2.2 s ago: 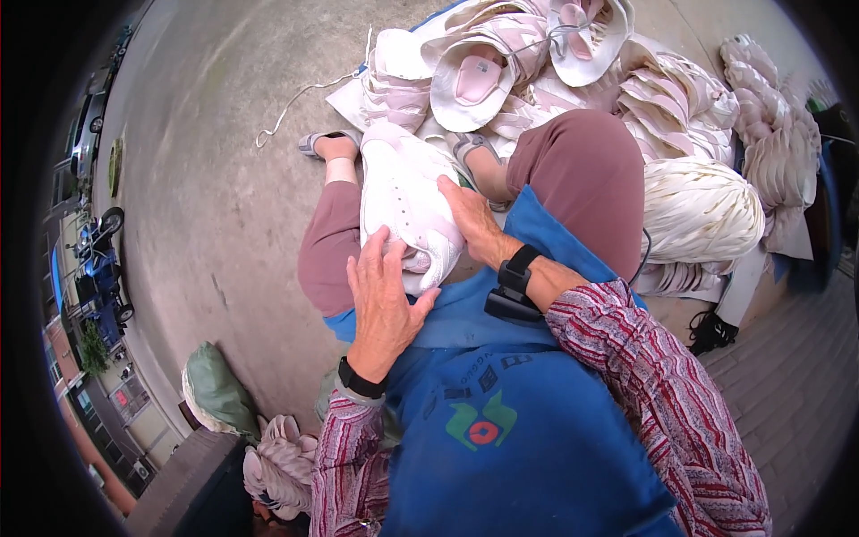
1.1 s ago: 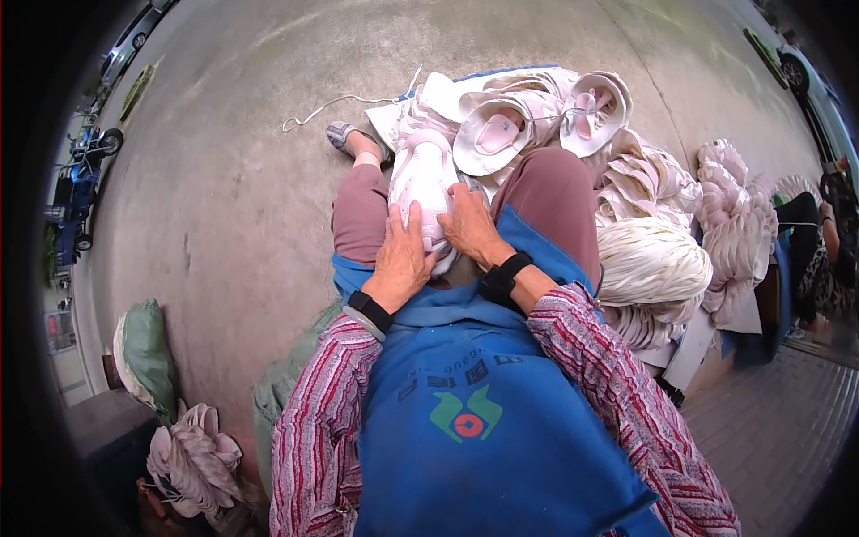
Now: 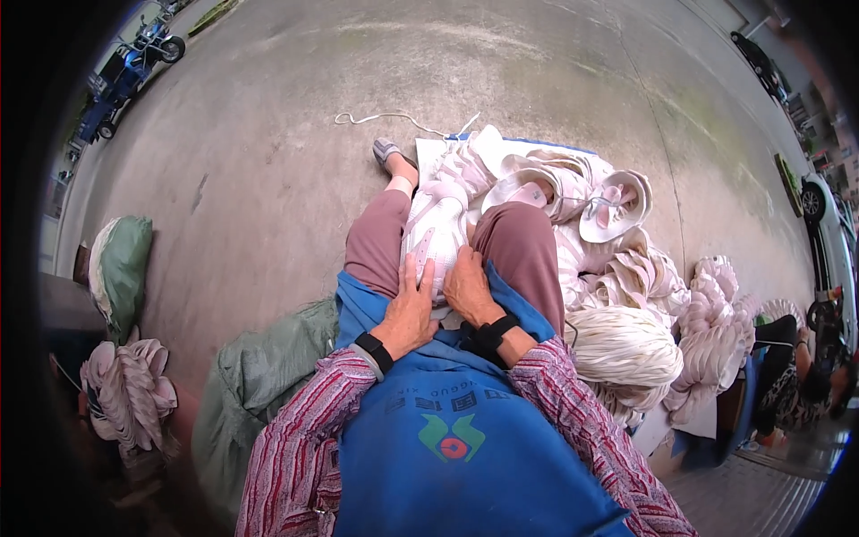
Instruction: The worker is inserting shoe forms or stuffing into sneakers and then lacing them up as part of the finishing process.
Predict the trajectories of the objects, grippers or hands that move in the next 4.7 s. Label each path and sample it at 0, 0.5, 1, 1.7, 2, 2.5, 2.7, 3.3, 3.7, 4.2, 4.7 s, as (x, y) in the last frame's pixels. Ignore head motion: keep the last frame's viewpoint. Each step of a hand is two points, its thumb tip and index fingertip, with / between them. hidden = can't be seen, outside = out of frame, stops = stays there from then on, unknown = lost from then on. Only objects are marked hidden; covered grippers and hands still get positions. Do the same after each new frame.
left hand: (434, 323)/(427, 259) (436, 330)/(428, 263) (431, 323)/(431, 257) (427, 313)/(420, 255) (435, 294)/(421, 224) (432, 300)/(414, 231) (417, 303)/(415, 243) (404, 277)/(392, 263) (413, 274)/(403, 262) (423, 323)/(440, 270) (411, 297)/(415, 254)
right hand: (449, 274)/(461, 258) (451, 283)/(461, 259) (454, 284)/(462, 264) (452, 273)/(455, 255) (452, 274)/(451, 251) (449, 270)/(450, 251) (445, 270)/(449, 253) (450, 278)/(450, 248) (446, 275)/(451, 251) (448, 281)/(458, 253) (545, 275)/(548, 267)

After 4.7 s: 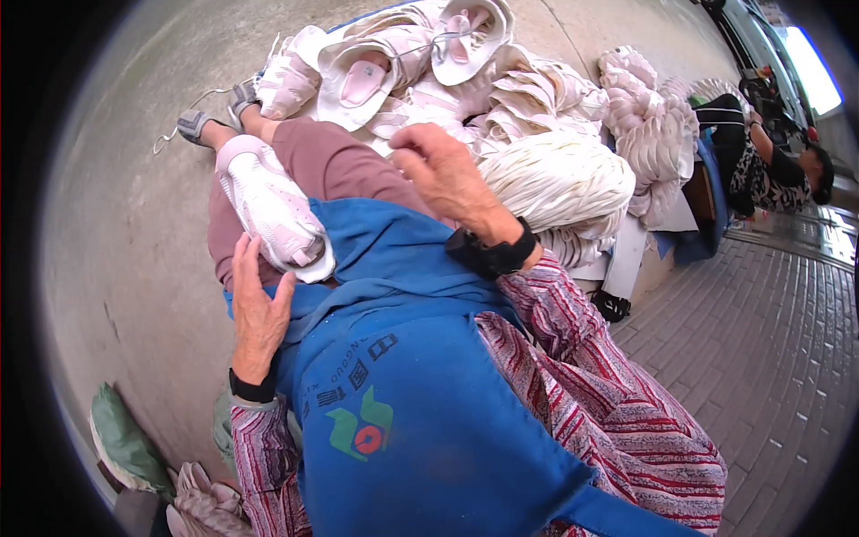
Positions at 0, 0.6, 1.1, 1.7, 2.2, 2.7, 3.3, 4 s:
bundle of cream shoelaces: (552, 180) (552, 180) (554, 174) (535, 144) (386, 195) (417, 242) (414, 251) (433, 190)
left hand: (283, 275)/(255, 234) (292, 270)/(289, 237) (291, 266)/(287, 243) (357, 241)/(339, 193) (416, 224)/(387, 161) (432, 287)/(406, 202) (438, 290)/(406, 203) (435, 246)/(406, 164)
right hand: (400, 157)/(400, 145) (634, 200)/(628, 199) (615, 174)/(619, 172) (553, 178)/(562, 148) (460, 239)/(454, 191) (475, 202)/(470, 169) (444, 288)/(423, 274) (756, 174)/(746, 145)

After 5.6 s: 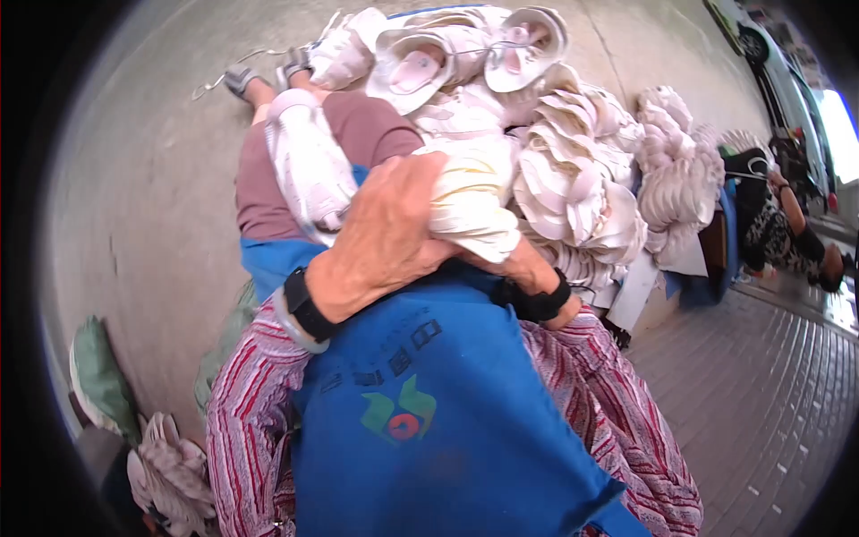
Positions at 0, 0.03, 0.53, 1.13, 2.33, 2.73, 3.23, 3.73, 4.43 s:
bundle of cream shoelaces: (470, 195) (462, 200) (589, 167) (554, 168) stops
single white shoelace: hidden hidden (667, 192) (666, 216) (241, 106) (256, 260) (342, 276) (336, 271) (363, 285)
left hand: (463, 228)/(457, 154) (466, 229)/(458, 150) (318, 225)/(308, 191) (304, 235)/(294, 217) (147, 272)/(162, 306) (249, 253)/(272, 265) (267, 281)/(257, 277) (217, 270)/(216, 265) (326, 181)/(279, 163)
right hand: (438, 234)/(428, 205) (440, 228)/(431, 198) (684, 165)/(676, 167) (669, 187)/(654, 184) outside (297, 238)/(229, 234) (433, 138)/(444, 133) (411, 192)/(399, 183) (373, 118)/(384, 105)

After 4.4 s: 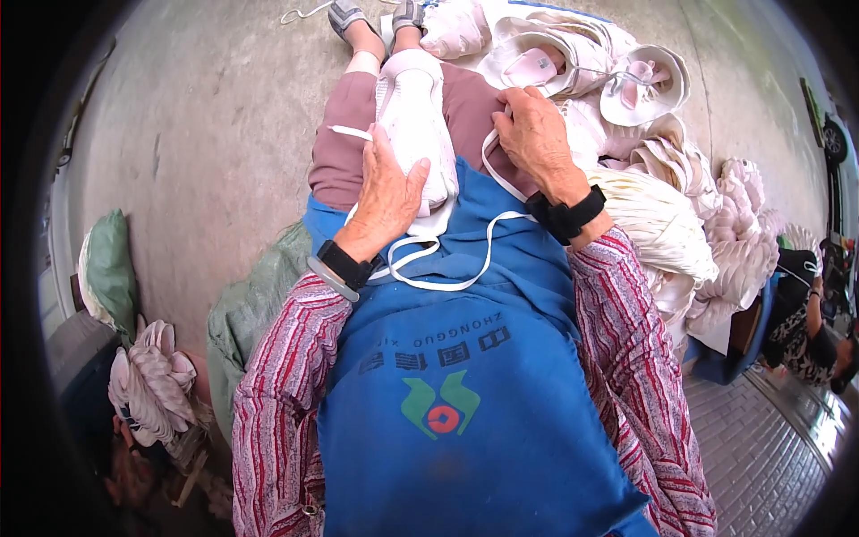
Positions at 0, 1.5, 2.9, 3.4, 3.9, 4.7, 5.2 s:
single white shoelace: (432, 279) (418, 280) (419, 277) (413, 277) stops
left hand: (425, 160)/(374, 122) (406, 128)/(392, 132) (413, 131)/(404, 126) (411, 133)/(399, 130) (413, 135)/(398, 136) (413, 145)/(397, 140) (401, 129)/(398, 114)
right hand: (493, 111)/(507, 101) (435, 122)/(438, 120) (436, 116)/(440, 116) (433, 123)/(436, 128) (425, 112)/(434, 113) (419, 123)/(416, 114) (443, 122)/(446, 104)

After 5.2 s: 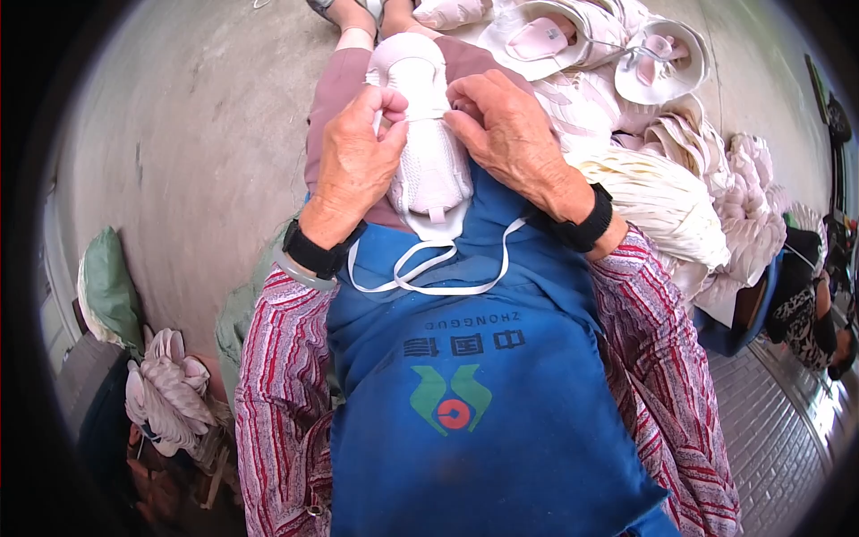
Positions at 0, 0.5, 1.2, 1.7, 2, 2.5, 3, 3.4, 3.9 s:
left hand: (401, 124)/(396, 106) (395, 121)/(397, 105) (403, 124)/(395, 115) (366, 141)/(360, 141) (365, 150)/(364, 151) (343, 171)/(352, 162) (380, 216)/(404, 216) (387, 220)/(408, 223) (385, 215)/(403, 207)
right hand: (451, 115)/(453, 93) (432, 118)/(431, 102) (436, 119)/(440, 106) (435, 125)/(433, 108) (399, 149)/(393, 141) (401, 230)/(394, 227) (423, 190)/(396, 183) (426, 197)/(399, 189) (426, 199)/(397, 188)

